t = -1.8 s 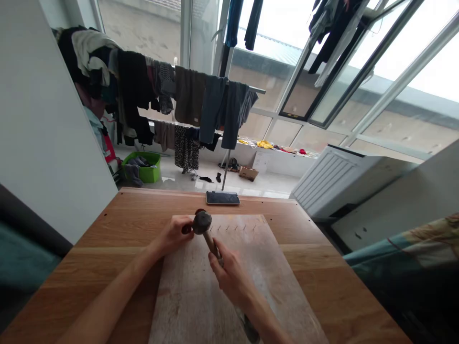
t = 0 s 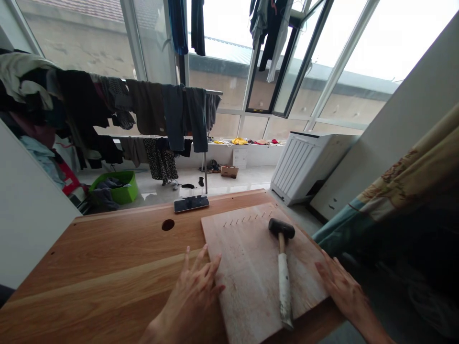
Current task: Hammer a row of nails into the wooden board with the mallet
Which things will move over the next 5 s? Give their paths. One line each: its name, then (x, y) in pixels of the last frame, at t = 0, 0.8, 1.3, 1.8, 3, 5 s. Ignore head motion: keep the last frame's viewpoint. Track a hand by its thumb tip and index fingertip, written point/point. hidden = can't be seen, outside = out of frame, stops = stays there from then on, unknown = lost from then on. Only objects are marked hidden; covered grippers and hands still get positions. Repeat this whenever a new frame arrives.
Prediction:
rubber mallet with white handle: (283, 266) (225, 283) (236, 270) stops
pale wooden board: (260, 263) (203, 280) (203, 275) (203, 275) (203, 275) (108, 309)
left hand: (222, 285)/(225, 257) (161, 260)/(164, 250) (173, 240)/(178, 232) (178, 238)/(182, 233) (198, 231)/(202, 230) outside/(34, 343)

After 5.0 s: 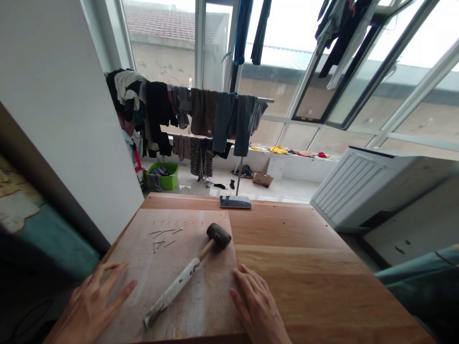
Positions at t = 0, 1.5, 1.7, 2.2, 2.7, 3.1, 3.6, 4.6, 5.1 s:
rubber mallet with white handle: (191, 268) (270, 281) (271, 282) (284, 287) (285, 286) (284, 285) (285, 284) (290, 284) (297, 277)
pale wooden board: (176, 265) (232, 269) stops
left hand: (130, 281)/(130, 269) (253, 276)/(263, 265) (256, 273)/(264, 258) (225, 269)/(226, 266) (228, 269)/(230, 274) (232, 265)/(237, 268) (242, 236)/(246, 239) (261, 225)/(264, 225) (260, 226)/(264, 226)
right hand: (235, 291)/(232, 272) (265, 270)/(263, 265) (268, 272)/(264, 263) (279, 268)/(278, 253) (280, 267)/(281, 252) (280, 268)/(282, 251) (281, 269)/(288, 253) (280, 264)/(276, 263) (285, 259)/(280, 248)

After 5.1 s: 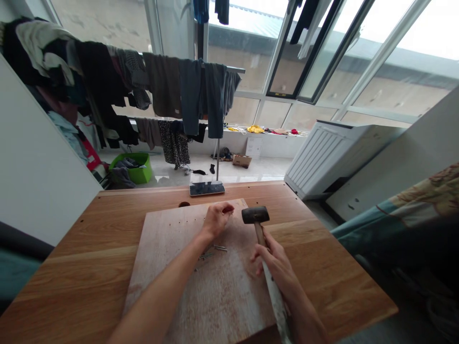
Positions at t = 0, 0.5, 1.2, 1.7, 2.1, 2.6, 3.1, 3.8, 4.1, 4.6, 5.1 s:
rubber mallet with white handle: (266, 260) (259, 240) (256, 240) (254, 242) (254, 242) (253, 244) (254, 242) (257, 245) stops
left hand: (232, 211)/(236, 211) (229, 212)/(236, 212) (233, 212)/(234, 213) (233, 212)/(234, 213) (233, 212)/(235, 214) (233, 212)/(235, 213) (233, 213)/(235, 214) (232, 216)/(232, 212) (217, 240)/(217, 237) (218, 250)/(219, 250) (219, 214)/(223, 217)
right hand: (255, 244)/(251, 231) (245, 225)/(243, 214) (247, 219)/(243, 210) (247, 219)/(241, 210) (247, 219)/(241, 209) (244, 221)/(239, 211) (246, 220)/(241, 210) (248, 220)/(242, 218) stops

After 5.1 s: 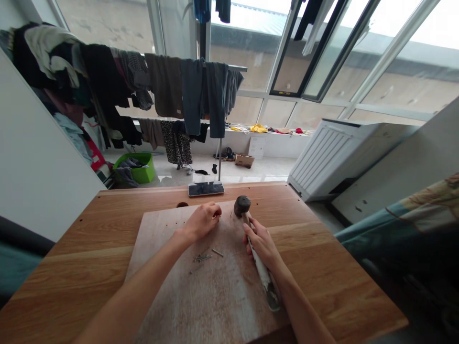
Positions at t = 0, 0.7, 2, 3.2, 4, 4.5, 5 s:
rubber mallet with white handle: (254, 249) (254, 249) (243, 251) (253, 248) (248, 245) (233, 251) (232, 251)
left hand: (217, 215)/(221, 218) (221, 215)/(221, 217) (220, 215)/(222, 217) (218, 233)/(221, 233) (210, 216)/(214, 214) (210, 217)/(214, 209) (211, 217)/(215, 209)
right hand: (243, 224)/(240, 221) (244, 224)/(240, 221) (233, 230)/(227, 221) (244, 225)/(240, 220) (239, 220)/(236, 213) (223, 229)/(220, 220) (223, 229)/(219, 219)

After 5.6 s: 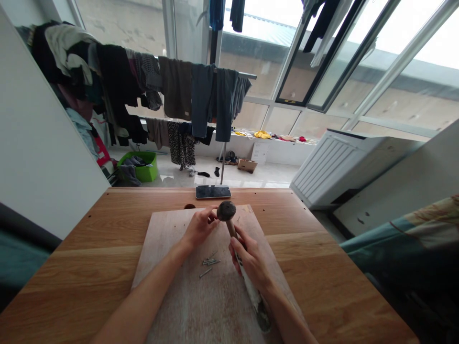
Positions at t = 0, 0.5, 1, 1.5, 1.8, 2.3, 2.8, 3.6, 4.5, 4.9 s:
rubber mallet with white handle: (240, 259) (261, 251) (260, 252) (260, 252) (259, 253) (260, 250) (232, 258) (242, 256) (239, 258) (238, 259)
left hand: (216, 221)/(223, 210) (217, 235)/(214, 234) (209, 252)/(210, 255) (206, 222)/(209, 225) (208, 222)/(212, 225) (209, 221)/(210, 222) (209, 222)/(211, 224) (206, 252)/(206, 249) (196, 220)/(197, 225) (199, 223)/(203, 222)
right hand: (230, 237)/(225, 225) (251, 227)/(249, 223) (249, 232)/(247, 227) (249, 232)/(247, 225) (249, 232)/(247, 224) (250, 228)/(250, 219) (221, 236)/(218, 222) (232, 234)/(229, 225) (229, 237)/(226, 224) (228, 237)/(225, 226)

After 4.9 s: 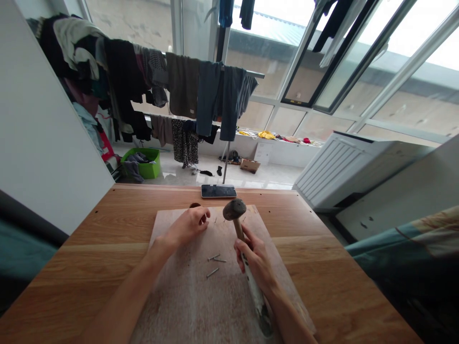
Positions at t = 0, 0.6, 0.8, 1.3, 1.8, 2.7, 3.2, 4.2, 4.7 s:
rubber mallet with white handle: (245, 260) (234, 261) (231, 263) (230, 263) (238, 261) (236, 261) (232, 264) (222, 267) (238, 257)
steel nail: (214, 257) (214, 257) (214, 257) (214, 257) (206, 243) (195, 221) (197, 223) (197, 223) hidden
left hand: (205, 222)/(209, 221) (207, 222)/(208, 223) (206, 222)/(208, 224) (207, 223)/(206, 221) (208, 263)/(209, 261) (192, 222)/(194, 226) (199, 224)/(198, 227) (199, 224)/(197, 225) (212, 253)/(212, 249)
right hand: (236, 238)/(231, 226) (222, 240)/(219, 223) (216, 243)/(213, 226) (218, 244)/(214, 228) (229, 237)/(227, 221) (226, 239)/(223, 224) (220, 243)/(216, 226) (213, 247)/(204, 230) (235, 234)/(231, 216)

